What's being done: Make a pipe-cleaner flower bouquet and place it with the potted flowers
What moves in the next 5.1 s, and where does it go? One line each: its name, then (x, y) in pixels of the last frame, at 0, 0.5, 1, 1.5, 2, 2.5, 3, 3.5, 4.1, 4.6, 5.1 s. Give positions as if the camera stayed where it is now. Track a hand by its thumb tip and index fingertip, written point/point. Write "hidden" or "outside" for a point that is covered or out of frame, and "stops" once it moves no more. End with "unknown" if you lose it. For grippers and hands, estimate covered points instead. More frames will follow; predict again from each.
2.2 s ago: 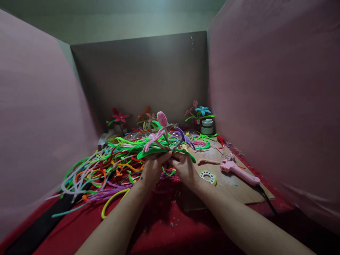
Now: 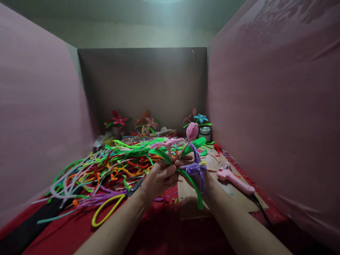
pink and purple pipe-cleaner bouquet: (183, 154) (171, 144) (157, 140) (166, 145) (167, 144) (162, 144) (160, 142) (172, 141) (180, 139) (171, 134) (162, 137)
left hand: (175, 166)/(177, 169) (170, 157)/(169, 167) (166, 155)/(164, 155) (173, 160)/(169, 160) unknown

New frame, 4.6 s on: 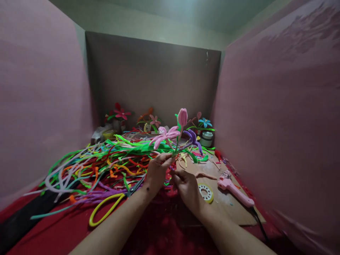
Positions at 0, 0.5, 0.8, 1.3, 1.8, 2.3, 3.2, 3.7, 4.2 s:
pink and purple pipe-cleaner bouquet: (178, 138) (170, 140) (178, 145) (184, 155) (173, 147) (168, 143) (172, 146) stops
left hand: (175, 160)/(176, 159) (167, 156)/(168, 155) (170, 158)/(171, 161) (179, 165)/(180, 171) (174, 164)/(171, 164) (169, 162)/(170, 160) (176, 169)/(173, 165) (177, 168)/(174, 165) (174, 166)/(171, 162)
right hand: (173, 176)/(168, 174) (175, 184)/(168, 182) (215, 150)/(212, 144) (196, 153)/(192, 153) (194, 149)/(191, 142) (195, 151)/(191, 141) (179, 145)/(181, 145) (180, 147)/(178, 148) (180, 144)/(179, 139)

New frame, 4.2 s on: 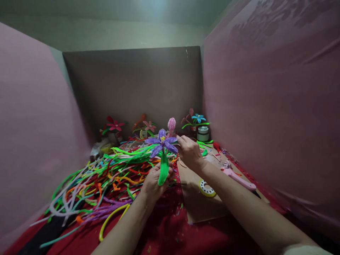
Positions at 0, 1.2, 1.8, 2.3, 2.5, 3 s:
pink and purple pipe-cleaner bouquet: (165, 147) (162, 141) (158, 143) (156, 151) (159, 152) (160, 145)
left hand: (172, 167)/(169, 164) (166, 162)/(166, 160) stops
right hand: (174, 144)/(173, 139) (179, 158)/(175, 159) (173, 168)/(171, 171) (173, 170)/(170, 173) (174, 169)/(171, 171) (185, 141)/(184, 134)

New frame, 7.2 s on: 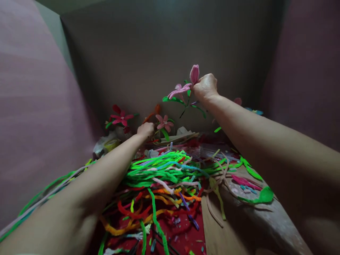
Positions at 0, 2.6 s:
pink and purple pipe-cleaner bouquet: (186, 93) (168, 111)
potted pink and orange pipe-cleaner flowers: (159, 124) (143, 122)
left hand: (156, 130)/(154, 128) (144, 120)/(145, 122)
right hand: (189, 79)/(192, 86) (173, 107)/(174, 106)

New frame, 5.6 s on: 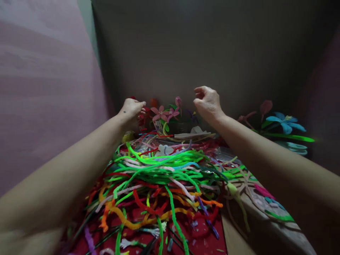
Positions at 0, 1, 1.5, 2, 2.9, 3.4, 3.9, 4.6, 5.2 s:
scissors with yellow and red handles: (146, 250) (146, 250) outside outside outside outside stops
left hand: (148, 104)/(147, 107) outside outside outside outside unknown
right hand: (198, 101)/(193, 92) outside outside outside outside unknown

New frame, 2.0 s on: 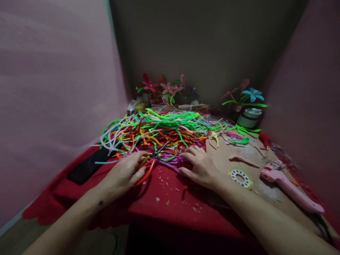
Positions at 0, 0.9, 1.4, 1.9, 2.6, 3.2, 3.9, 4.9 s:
scissors with yellow and red handles: (150, 160) (156, 178) stops
red pipe cleaner: (184, 191) (215, 150) (207, 172) (97, 128) hidden hidden hidden hidden
purple pipe cleaner: hidden (174, 173) (174, 173) (174, 173) (174, 173) (174, 173) (175, 168) (208, 132)
left hand: (146, 167)/(149, 158) (152, 173)/(158, 172) (172, 160)/(174, 165) (103, 126)/(101, 125) (154, 137)/(157, 137) (154, 142)/(157, 141) (158, 161)/(157, 164) (182, 137)/(181, 139)
right hand: (180, 168)/(181, 160) (196, 145)/(196, 142) (191, 169)/(191, 166) (185, 159)/(183, 159) (178, 169)/(177, 169) (184, 158)/(181, 163) (188, 160)/(182, 163) (204, 133)/(203, 136)

